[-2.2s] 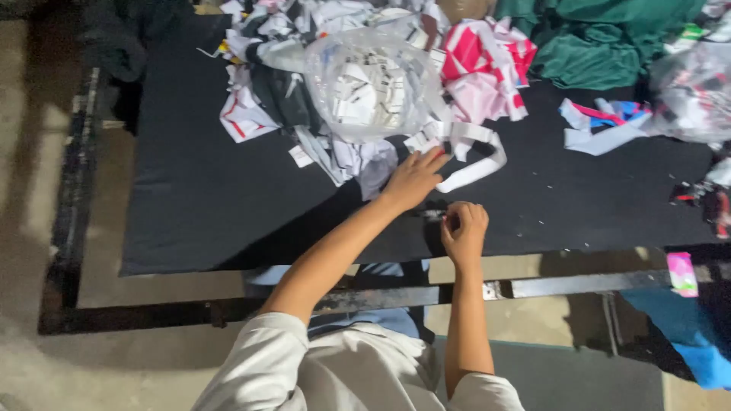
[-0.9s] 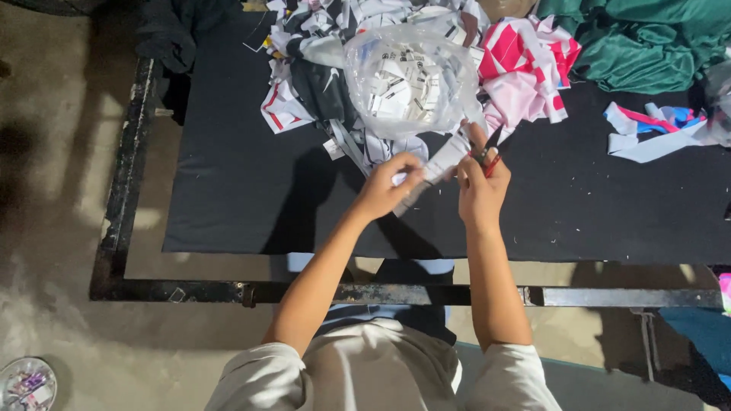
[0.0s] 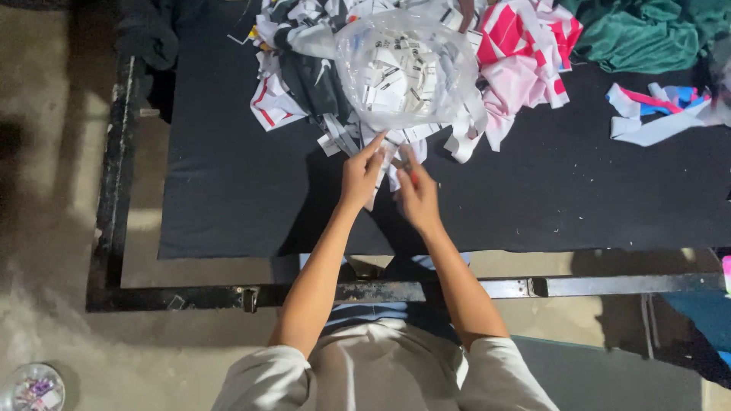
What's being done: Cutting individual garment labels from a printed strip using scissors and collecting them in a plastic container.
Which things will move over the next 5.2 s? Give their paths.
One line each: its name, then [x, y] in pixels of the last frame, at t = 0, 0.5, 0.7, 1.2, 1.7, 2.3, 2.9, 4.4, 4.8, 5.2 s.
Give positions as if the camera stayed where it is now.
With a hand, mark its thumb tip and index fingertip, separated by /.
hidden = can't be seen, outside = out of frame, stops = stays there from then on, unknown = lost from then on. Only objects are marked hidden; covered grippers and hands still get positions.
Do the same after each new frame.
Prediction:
red-handled scissors: [409, 169] [455, 160] [458, 160] [461, 161] [473, 157] [470, 162] stops
white printed label strip: [394, 146] [409, 156] [407, 154] [404, 149] [419, 151] [410, 159] [402, 149] stops
left hand: [378, 156]/[383, 135] [384, 173]/[384, 172] [373, 162]/[379, 158] [360, 155]/[371, 156] [347, 148]/[356, 148] [390, 172]/[390, 178] [360, 153]/[375, 159] [363, 157]/[375, 159] [361, 155]/[366, 159] [362, 153]/[366, 159]
right hand: [399, 171]/[404, 145] [444, 154]/[437, 163] [450, 151]/[445, 172] [450, 159]/[440, 154] [462, 160]/[460, 139] [462, 163]/[452, 152] [459, 164]/[451, 143] stops

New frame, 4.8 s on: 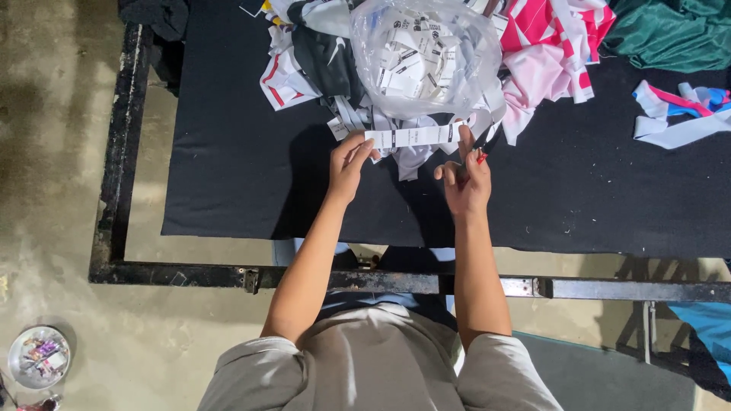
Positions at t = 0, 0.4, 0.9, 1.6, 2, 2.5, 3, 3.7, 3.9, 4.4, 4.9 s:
red-handled scissors: [480, 154] [478, 153] [479, 153] [447, 150] [402, 164] [396, 163] [401, 161] stops
white printed label strip: [415, 136] [414, 136] [414, 136] [411, 131] [411, 147] [411, 152] [417, 156] stops
left hand: [371, 141]/[376, 145] [373, 139]/[376, 146] [377, 140]/[378, 145] [374, 138]/[377, 143] [370, 136]/[373, 141] [378, 142]/[380, 145] [388, 147]/[389, 156] [394, 142]/[391, 155] stops
right hand: [471, 155]/[465, 132] [468, 155]/[462, 132] [470, 154]/[465, 132] [447, 151]/[431, 155] [410, 166]/[387, 171] [400, 168]/[384, 179] [405, 166]/[389, 173] [406, 166]/[394, 174] stops

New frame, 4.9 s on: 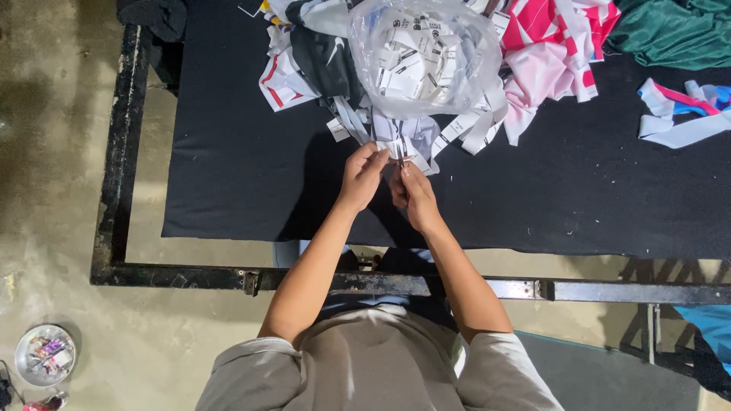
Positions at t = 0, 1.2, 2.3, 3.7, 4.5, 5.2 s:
red-handled scissors: [401, 162] [406, 166] [407, 168] [447, 156] [448, 166] [420, 168]
white printed label strip: [418, 160] [416, 156] [415, 154] [425, 153] [419, 159] [385, 170]
left hand: [392, 146]/[393, 155] [397, 148]/[392, 161] [397, 156]/[392, 162] [385, 185]/[390, 167] [390, 153]/[390, 148] [341, 136]/[363, 144]
right hand: [405, 167]/[395, 178] [408, 165]/[396, 178] [409, 166]/[402, 181] [423, 155]/[427, 159] [433, 160]/[434, 150] [397, 172]/[399, 165]

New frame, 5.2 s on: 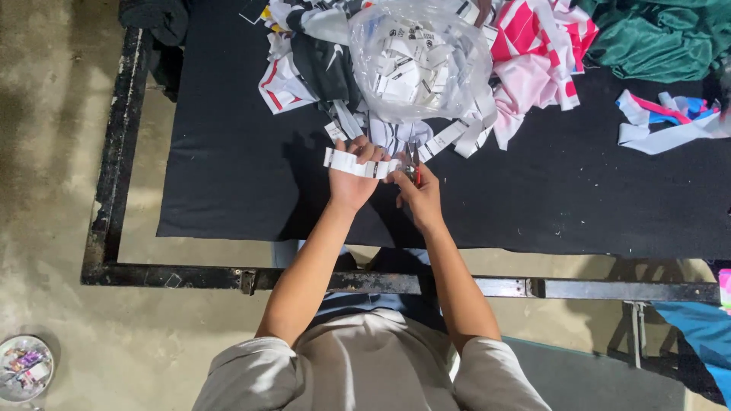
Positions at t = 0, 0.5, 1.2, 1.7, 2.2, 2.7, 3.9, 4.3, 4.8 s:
red-handled scissors: [416, 167] [435, 162] [446, 164] [449, 162] [457, 162] [457, 164] [483, 168] [405, 175] [389, 168]
white printed label strip: [383, 169] [394, 163] [395, 163] [394, 162] [399, 162] [400, 164] [417, 160] stops
left hand: [340, 136]/[361, 143] [364, 140]/[378, 127] [357, 140]/[367, 139] [347, 133]/[369, 138] [363, 139]/[369, 157] [356, 137]/[362, 151] [363, 143]/[368, 150] [358, 132]/[368, 139] [365, 136]/[377, 136]
right hand: [394, 170]/[396, 164] [416, 164]/[416, 168] [426, 163]/[432, 171] [427, 163]/[433, 171] [435, 160]/[441, 169] [437, 164]/[444, 176] [472, 158]/[475, 160] [414, 164]/[390, 171] [397, 170]/[379, 176]

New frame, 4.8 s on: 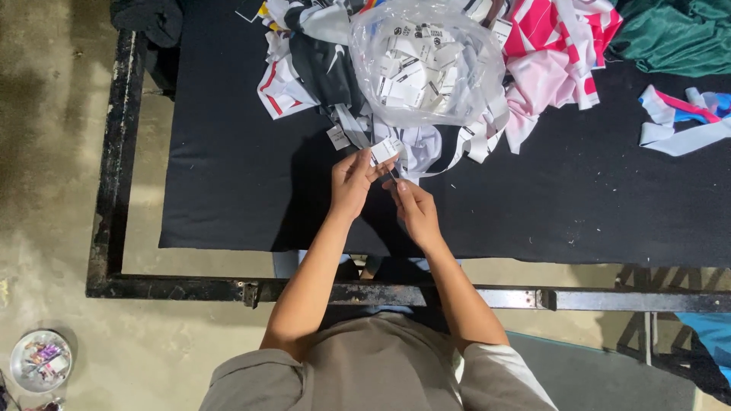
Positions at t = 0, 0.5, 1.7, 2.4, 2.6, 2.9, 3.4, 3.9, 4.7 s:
left hand: [370, 149]/[383, 148] [392, 147]/[400, 156] [388, 156]/[393, 152] [393, 156]/[399, 152] [394, 155]/[400, 153] [394, 155]/[401, 153] [394, 160]/[400, 158] stops
right hand: [403, 182]/[385, 187] [403, 180]/[395, 201] [406, 178]/[393, 188] [404, 178]/[391, 185] [403, 177]/[390, 184] [406, 178]/[393, 186] stops

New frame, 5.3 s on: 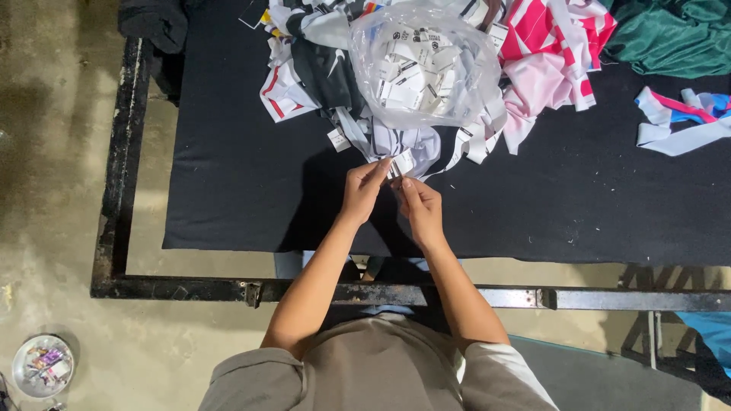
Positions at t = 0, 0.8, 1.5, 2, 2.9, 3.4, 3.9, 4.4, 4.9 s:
red-handled scissors: [400, 177] [403, 178] [406, 177] [422, 182] [461, 134] [420, 167] [505, 159] [518, 156] [458, 165]
white printed label strip: [428, 175] [432, 175] [434, 173] [444, 162] [430, 191] [395, 168] [427, 148] [456, 169] [430, 172]
left hand: [389, 166]/[394, 161] [394, 165]/[398, 159] [392, 165]/[399, 171] [408, 169]/[415, 163] [394, 173]/[388, 146] [362, 152]/[344, 127] [353, 147]/[344, 143] [340, 142]/[343, 139] [427, 199]/[423, 173]
right hand: [406, 179]/[392, 187] [409, 179]/[396, 188] [409, 178]/[398, 188] [403, 181]/[407, 192] [438, 124]/[445, 124] [402, 174]/[405, 166] [489, 157]/[491, 148] [495, 159]/[500, 147] [422, 157]/[428, 165]

